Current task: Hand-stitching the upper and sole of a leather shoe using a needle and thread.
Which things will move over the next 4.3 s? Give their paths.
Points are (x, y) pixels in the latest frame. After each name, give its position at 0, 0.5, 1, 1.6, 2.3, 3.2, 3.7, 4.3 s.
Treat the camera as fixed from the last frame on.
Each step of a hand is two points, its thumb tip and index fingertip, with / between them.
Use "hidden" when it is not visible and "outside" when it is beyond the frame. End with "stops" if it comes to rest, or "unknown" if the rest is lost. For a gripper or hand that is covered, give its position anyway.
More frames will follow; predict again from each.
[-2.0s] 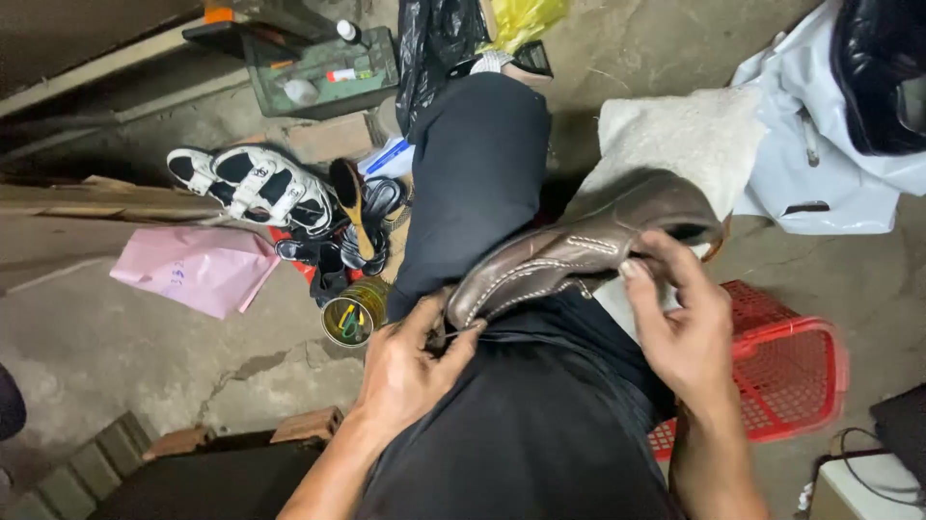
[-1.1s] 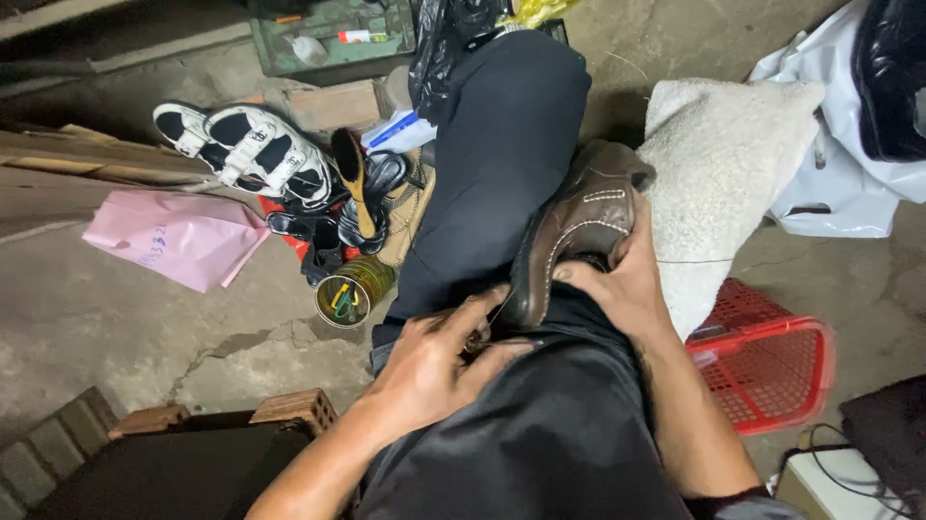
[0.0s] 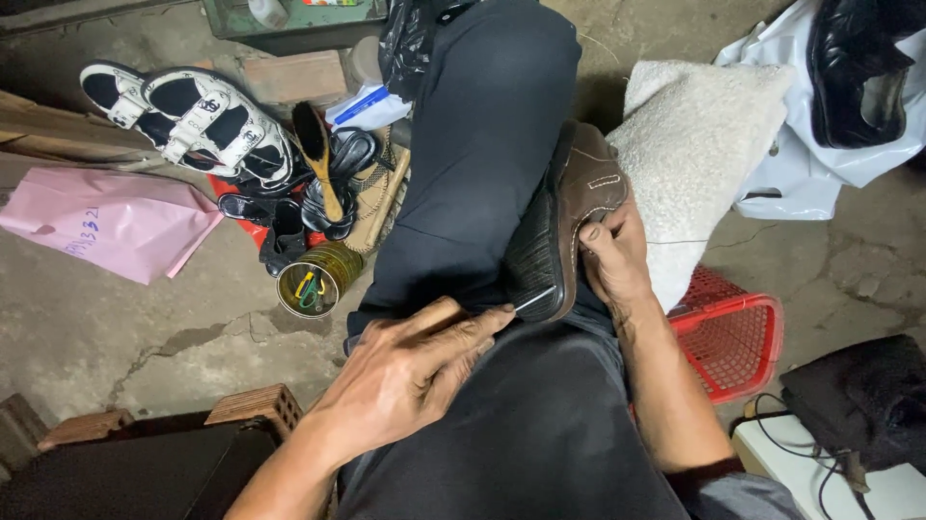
brown leather shoe: (569, 220) (564, 230) (560, 230) (560, 229) (570, 219) (553, 235) (595, 195) (582, 232)
wooden-handled stitching awl: (515, 309) (413, 303) (433, 307) (436, 298) hidden (414, 291) (350, 273) (350, 273)
thin dark thread: (677, 241) (677, 241) (677, 241) (677, 241) (677, 241) (636, 269) (746, 245) (683, 252)
left hand: (466, 351)/(505, 308) (384, 332)/(417, 305) (385, 336)/(430, 312) (391, 324)/(437, 298) (402, 343)/(447, 304) (406, 310)/(424, 291) (589, 239)/(598, 226) (545, 285)/(585, 286)
right hand: (582, 227)/(589, 169) (525, 276)/(621, 197) (492, 326)/(620, 208) (480, 328)/(613, 215) (473, 320)/(606, 210) (785, 275)/(823, 260) (623, 241)/(639, 207) (747, 280)/(771, 260)

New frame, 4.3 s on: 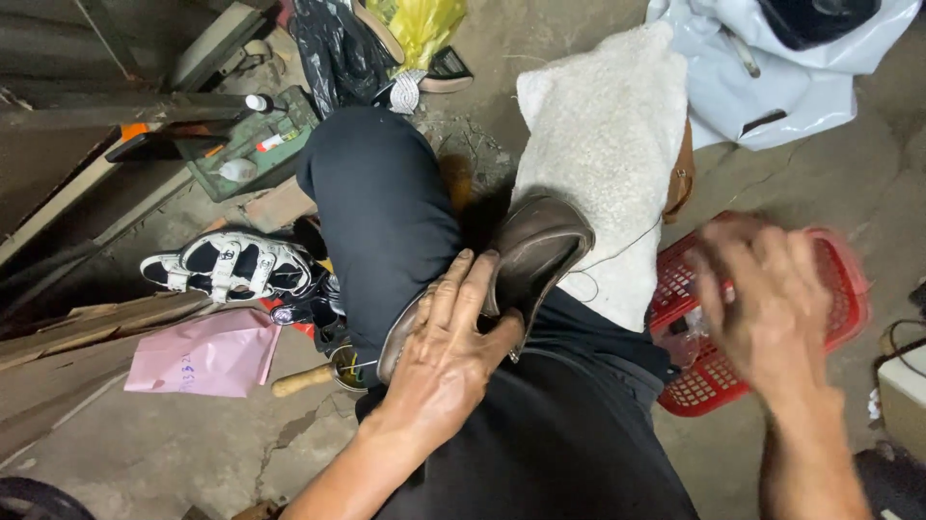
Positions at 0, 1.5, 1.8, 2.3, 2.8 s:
left hand: (477, 340)/(511, 330) (493, 323)/(513, 302) (504, 317)/(516, 299) (504, 321)/(518, 306) (517, 330)/(528, 316)
right hand: (697, 261)/(709, 235) (824, 229)/(846, 208) (561, 288)/(563, 257) (619, 292)/(605, 310) (538, 281)/(522, 269)

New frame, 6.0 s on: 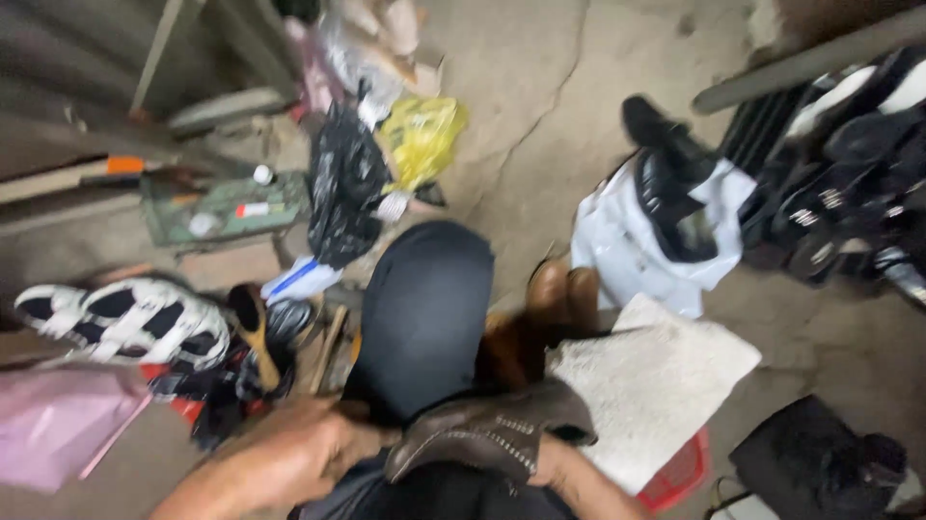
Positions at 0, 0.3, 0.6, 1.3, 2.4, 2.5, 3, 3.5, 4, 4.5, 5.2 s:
brown leather shoe: (489, 433) (486, 422) (486, 420) (489, 417) (493, 416) (489, 414) (481, 407) (485, 405) (452, 422) (460, 412) (475, 398)
wooden-handled stitching awl: hidden hidden hidden hidden hidden hidden (311, 412) (277, 460) (269, 490) outside outside
thin dark thread: hidden hidden hidden hidden hidden hidden hidden (592, 426) (357, 418) (517, 473) (504, 432)
left hand: (337, 457)/(336, 467) (335, 462)/(336, 472) (378, 439)/(377, 454) (346, 456)/(352, 473) (357, 446)/(370, 463) (355, 430)/(370, 446) (350, 461)/(260, 453) (321, 467)/(283, 477) (320, 477)/(297, 492) outside outside
right hand: (453, 461)/(397, 479) (433, 439)/(391, 458) (430, 433)/(384, 431) (469, 392)/(442, 390) (517, 447)/(489, 440) (515, 445)/(489, 439) (488, 425)/(479, 428) (509, 393)/(517, 411) (487, 471)/(473, 439) (370, 512)/(365, 453) (538, 425)/(542, 421)

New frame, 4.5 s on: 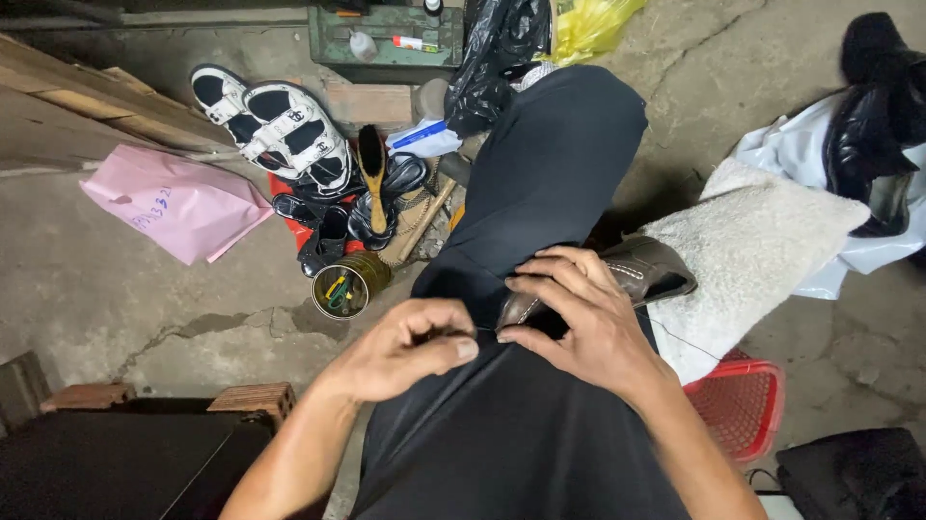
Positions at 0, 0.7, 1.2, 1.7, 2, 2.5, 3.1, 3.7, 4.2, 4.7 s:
brown leather shoe: (608, 277) (605, 280) (605, 280) (605, 280) (628, 269) (612, 283) (611, 281) (595, 275) (600, 291) (600, 291)
wooden-handled stitching awl: (451, 332) (286, 300) (500, 305) (464, 296) (476, 296) (465, 335) (452, 316) hidden hidden (432, 315)
thin dark thread: (680, 338) (671, 294) (677, 297) (721, 296) (770, 288) (702, 310) (694, 301) (718, 302) (709, 296) (734, 287)
left hand: (472, 344)/(458, 358) (357, 296)/(337, 330) (534, 329)/(507, 283) (495, 298)/(499, 282) (513, 296)/(508, 288) (471, 307)/(472, 280) (479, 313)/(499, 275) (23, 279)/(27, 296) (401, 267)/(416, 244) (455, 319)/(464, 309)
right hand: (498, 335)/(508, 281) (671, 322)/(671, 323) (660, 334)/(677, 359) (803, 309)/(831, 300) (519, 356)/(532, 276) (497, 357)/(519, 292) (499, 362)/(525, 285) (548, 353)/(560, 291) (649, 327)/(656, 290) (668, 324)/(678, 332)

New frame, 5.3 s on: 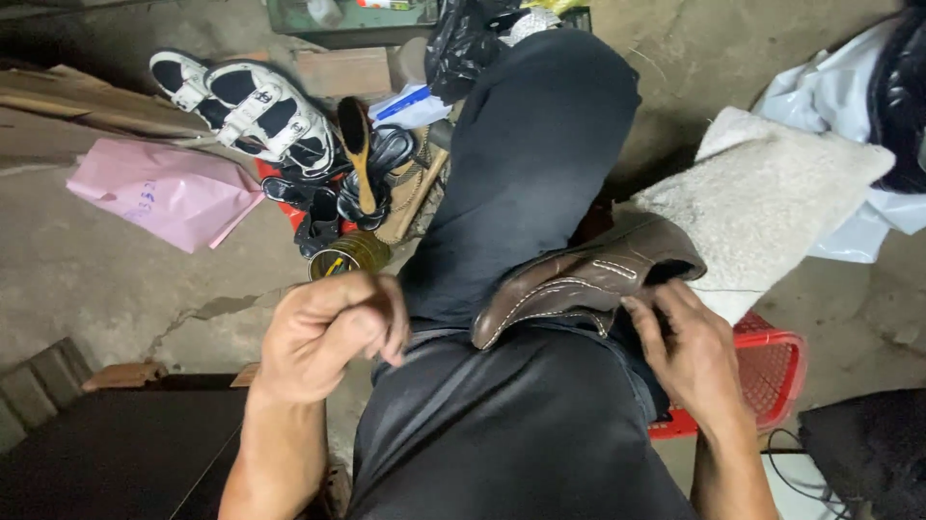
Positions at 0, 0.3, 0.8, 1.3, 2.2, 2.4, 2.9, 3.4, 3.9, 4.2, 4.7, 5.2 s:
brown leather shoe: (590, 277) (590, 277) (590, 277) (590, 277) (591, 254) (613, 267) (639, 294) (631, 293) (625, 291) (604, 264) (600, 237) (612, 233)
wooden-handled stitching awl: (416, 326) (426, 327) (443, 328) (464, 340) (475, 335) (532, 372) (541, 267) (618, 387) (596, 384) (502, 343) hidden hidden
thin dark thread: (723, 290) (684, 291) (664, 310) (676, 314) (688, 290) stops
left hand: (377, 320)/(374, 356) (405, 270)/(390, 307) (490, 356)/(452, 329) (481, 344)/(462, 337) (533, 345)/(500, 319) (602, 389)/(561, 334) (503, 337)/(523, 272) (546, 411)/(606, 384) (519, 404)/(585, 383) (432, 375)/(493, 348) (421, 330)/(464, 294) (396, 313)/(476, 288)
right hand: (631, 306)/(636, 308) (725, 301)/(740, 309) (687, 304)/(690, 326) (744, 296)/(740, 314) (530, 350)/(566, 275) (549, 360)/(604, 282) (570, 377)/(683, 327) (572, 372)/(664, 325) (559, 370)/(647, 324) (532, 344)/(552, 292) (506, 299)/(494, 258) (508, 276)/(498, 246)

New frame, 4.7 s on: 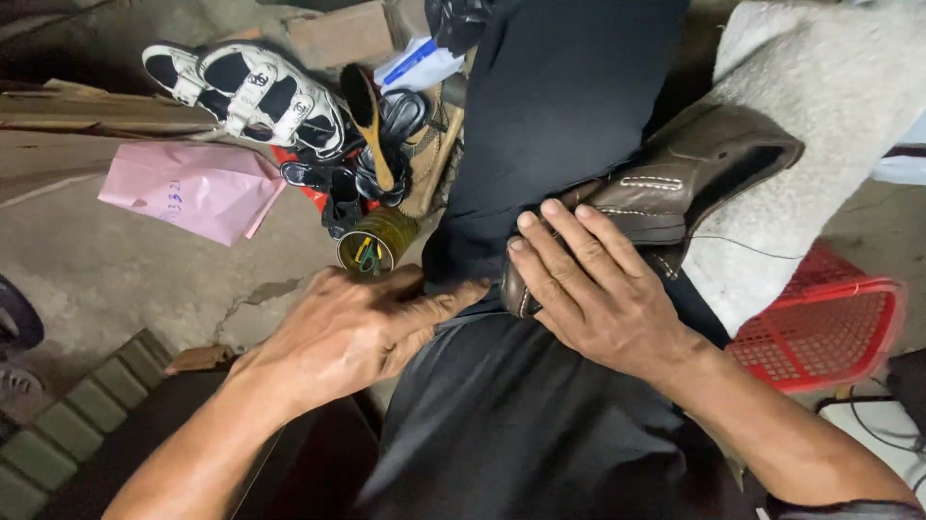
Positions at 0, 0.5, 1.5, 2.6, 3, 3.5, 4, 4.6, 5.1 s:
brown leather shoe: (644, 202) (659, 193) (608, 236) (617, 253) (601, 241) (615, 249) (607, 243) (650, 234) (682, 242)
wooden-handled stitching awl: hidden hidden (447, 253) (352, 242) (358, 214) hidden hidden hidden hidden
thin dark thread: (745, 247) (745, 247) (748, 287) (819, 302) (819, 302) (819, 302) (819, 302) hidden hidden
left hand: (438, 330)/(482, 287) (412, 310)/(499, 274) (404, 272)/(447, 258) (485, 294)/(491, 227) (480, 282)/(496, 216) (426, 303)/(458, 292) (393, 326)/(449, 294) (415, 286)/(443, 284) (554, 290)/(576, 255)
right hand: (529, 292)/(513, 244) (531, 262)/(516, 228) outside/(917, 332) (608, 286)/(577, 260) (604, 243)/(580, 236) (611, 259)/(574, 252) (608, 264)/(577, 252) (752, 276)/(746, 248) (762, 289)/(758, 278)

